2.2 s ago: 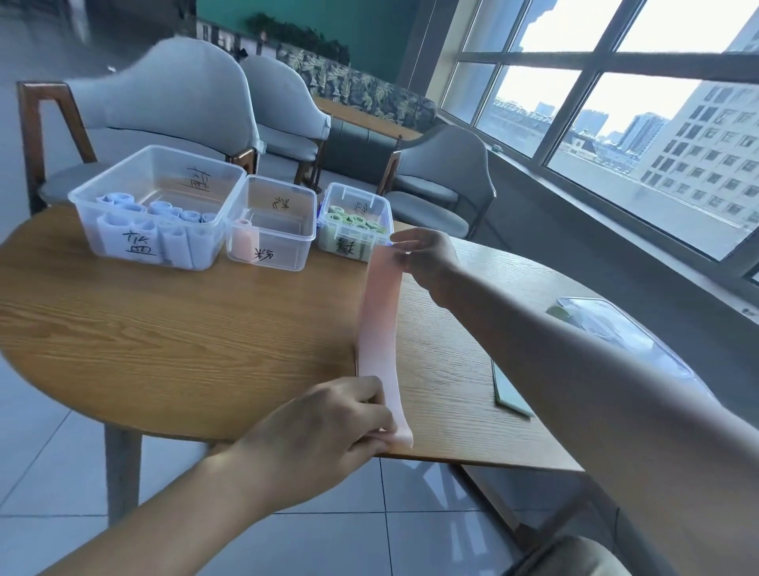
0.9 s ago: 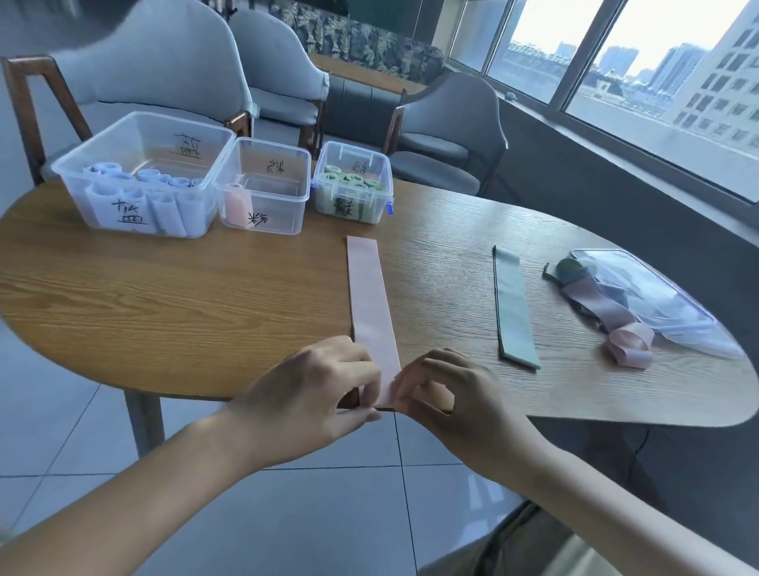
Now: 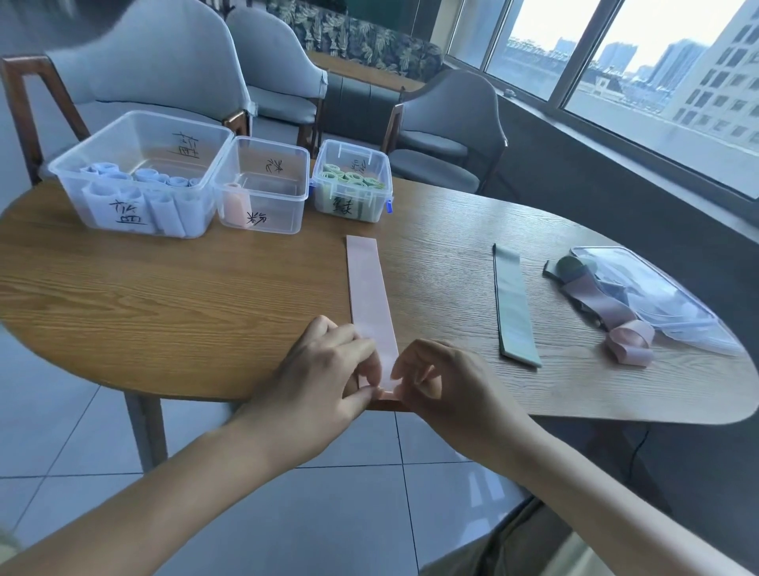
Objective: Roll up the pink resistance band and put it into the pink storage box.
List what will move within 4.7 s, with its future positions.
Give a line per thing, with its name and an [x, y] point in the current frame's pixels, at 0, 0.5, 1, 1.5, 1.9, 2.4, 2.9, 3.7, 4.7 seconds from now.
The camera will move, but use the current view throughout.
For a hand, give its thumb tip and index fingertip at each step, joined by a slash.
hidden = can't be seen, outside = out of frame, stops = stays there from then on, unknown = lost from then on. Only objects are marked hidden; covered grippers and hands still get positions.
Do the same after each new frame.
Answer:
pink resistance band: [370, 309] [369, 310] [370, 309] [366, 306] [365, 300] [366, 299] [365, 295] [362, 284] [359, 271]
left hand: [380, 389]/[371, 386] [380, 400]/[373, 395] [384, 377]/[365, 384] [380, 369]/[370, 368] [371, 376]/[372, 370] [360, 373]/[359, 362] [358, 362]/[349, 320] [348, 357]/[340, 310] [347, 354]/[340, 308]
right hand: [399, 385]/[397, 383] [402, 391]/[404, 395] [393, 375]/[394, 395] [395, 366]/[390, 354] [387, 345]/[388, 339] [393, 365]/[392, 362] [384, 365]/[373, 339] [379, 348]/[376, 317] [371, 320]/[369, 299]

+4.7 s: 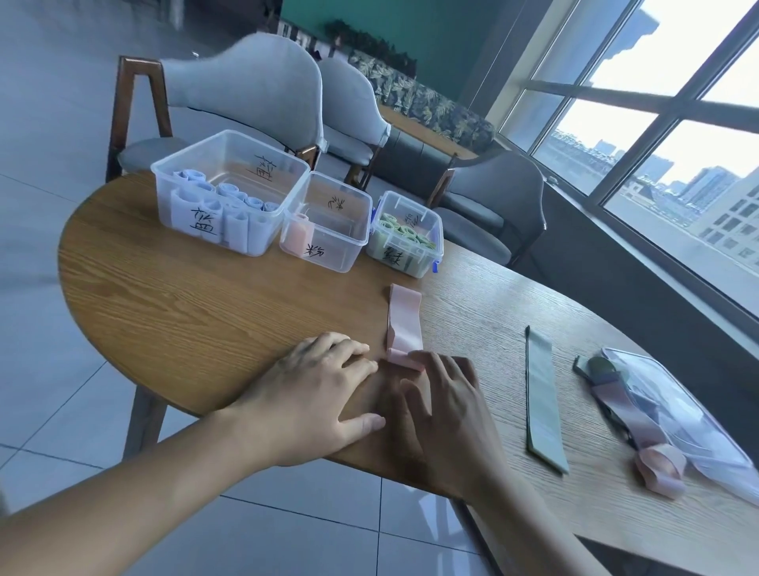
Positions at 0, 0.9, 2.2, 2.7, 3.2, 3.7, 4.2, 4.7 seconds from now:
pink resistance band: [406, 329] [404, 318] [401, 305] [403, 343] [406, 380] [410, 376] [414, 378] [417, 383]
left hand: [386, 416]/[380, 361] [386, 414]/[378, 361] [384, 414]/[379, 361] [384, 416]/[381, 361] [388, 418]/[384, 357] [402, 404]/[406, 361] [404, 400]/[392, 348] [403, 411]/[403, 350]
right hand: [407, 382]/[408, 358] [410, 354]/[397, 331] [418, 326]/[399, 307] [418, 359]/[405, 346] [413, 411]/[394, 383] [419, 389]/[407, 366] [431, 413]/[437, 379] [434, 419]/[444, 380]

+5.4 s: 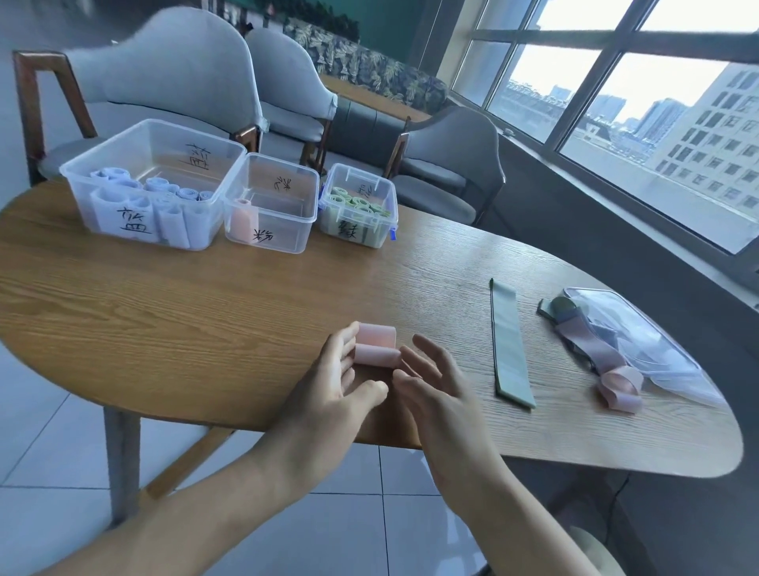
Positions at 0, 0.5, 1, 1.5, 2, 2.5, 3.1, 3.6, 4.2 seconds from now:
pink resistance band: [377, 348] [373, 347] [372, 348] [370, 350] [368, 347] [366, 334] [367, 320] [346, 319] [308, 301]
left hand: [374, 382]/[360, 320] [374, 381]/[360, 311] [364, 381]/[369, 333] [363, 374]/[364, 327] [356, 362]/[357, 317] [333, 349]/[333, 320] [330, 342]/[326, 322] [331, 336]/[329, 303] [310, 310]/[294, 309]
right hand: [393, 384]/[403, 337] [382, 381]/[396, 337] [385, 381]/[406, 331] [385, 384]/[401, 339] [388, 378]/[376, 356] [386, 356]/[374, 329] [381, 333]/[368, 316] [366, 326]/[353, 313] [327, 306]/[322, 286]

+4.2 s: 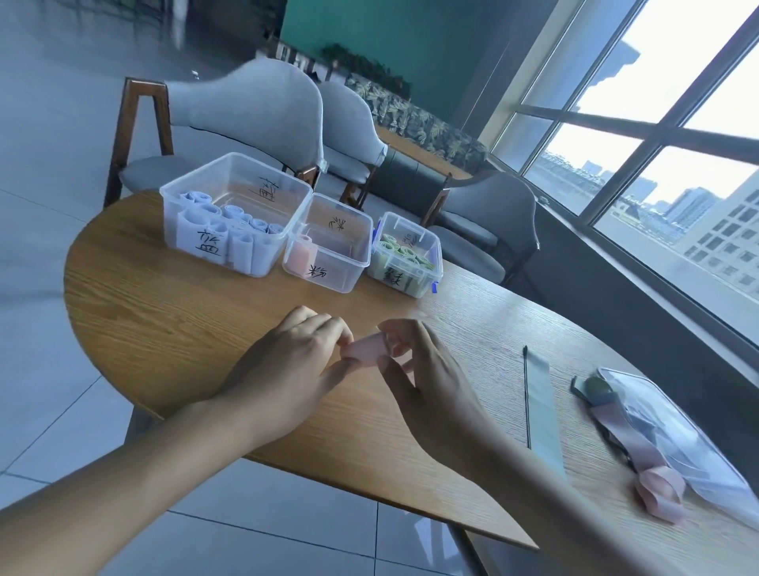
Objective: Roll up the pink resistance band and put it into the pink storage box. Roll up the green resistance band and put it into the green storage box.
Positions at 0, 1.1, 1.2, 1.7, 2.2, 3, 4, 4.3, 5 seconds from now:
pink resistance band: [366, 349] [338, 228] [334, 235] [321, 257] [319, 261] stops
green resistance band: [542, 407] [542, 407] [542, 407] [542, 407] [542, 407] [542, 407] [542, 407] [543, 414] [524, 388]
left hand: [366, 358]/[348, 353] [325, 350]/[319, 322] [324, 350]/[318, 322] [324, 353]/[317, 327] [325, 351]/[317, 322] [327, 351]/[320, 319] [324, 358]/[319, 328] stops
right hand: [381, 357]/[379, 336] [361, 225]/[347, 219] [359, 229]/[342, 223] [338, 244]/[323, 241] [337, 256]/[322, 247] [354, 243]/[343, 239] [532, 459]/[536, 446] [544, 491]/[548, 471] [489, 401]/[493, 414]

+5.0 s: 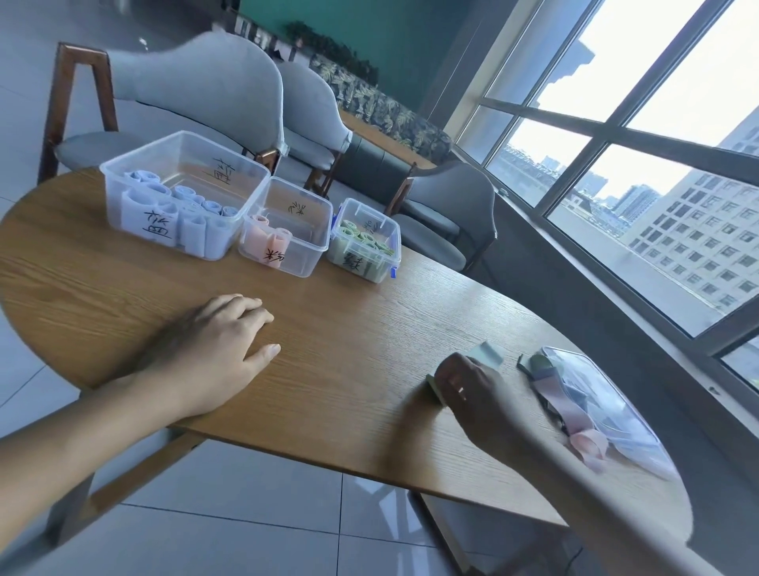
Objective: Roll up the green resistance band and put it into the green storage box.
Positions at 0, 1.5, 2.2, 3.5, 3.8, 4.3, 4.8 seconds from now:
green resistance band: [471, 363] [382, 397] [373, 382] [379, 379] stops
left hand: [278, 341]/[273, 313] [332, 450]/[330, 439] [345, 460]/[339, 458] [358, 438]/[355, 431] [353, 442]/[349, 436] [361, 444]/[352, 438] [366, 431]/[353, 430]
right hand: [438, 376]/[442, 388] [396, 394]/[410, 367] [377, 396]/[380, 374] [373, 444]/[373, 448] [376, 443]/[379, 446] [377, 450]/[376, 457] [375, 435]/[374, 450]

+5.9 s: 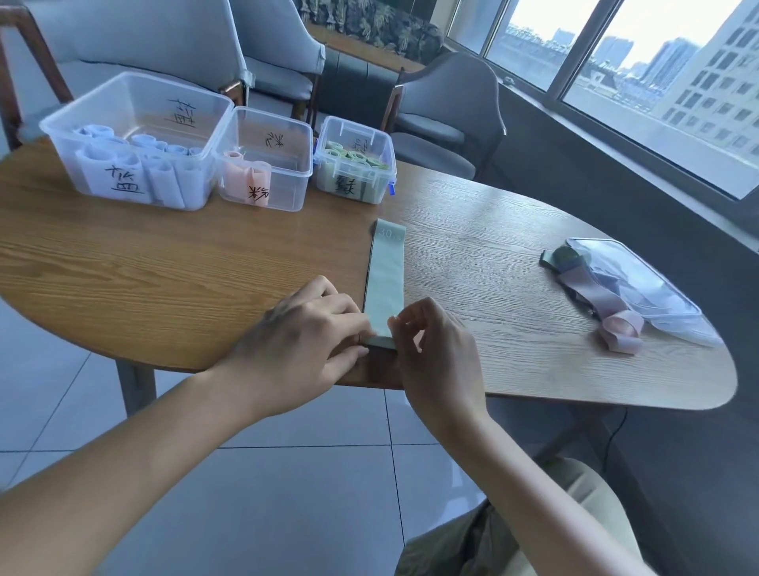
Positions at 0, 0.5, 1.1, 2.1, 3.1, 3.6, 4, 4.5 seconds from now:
green resistance band: [385, 281] [385, 279] [383, 271] [384, 259] [383, 248] [382, 243] stops
left hand: [363, 350]/[369, 334] [367, 349]/[374, 313] [354, 331]/[345, 287] stops
right hand: [397, 315]/[402, 327] [400, 344]/[394, 330] [386, 331]/[384, 311] [393, 308]/[390, 292] [392, 281]/[392, 267] [387, 268]/[382, 257] [387, 259]/[389, 250] [382, 255]/[383, 239]

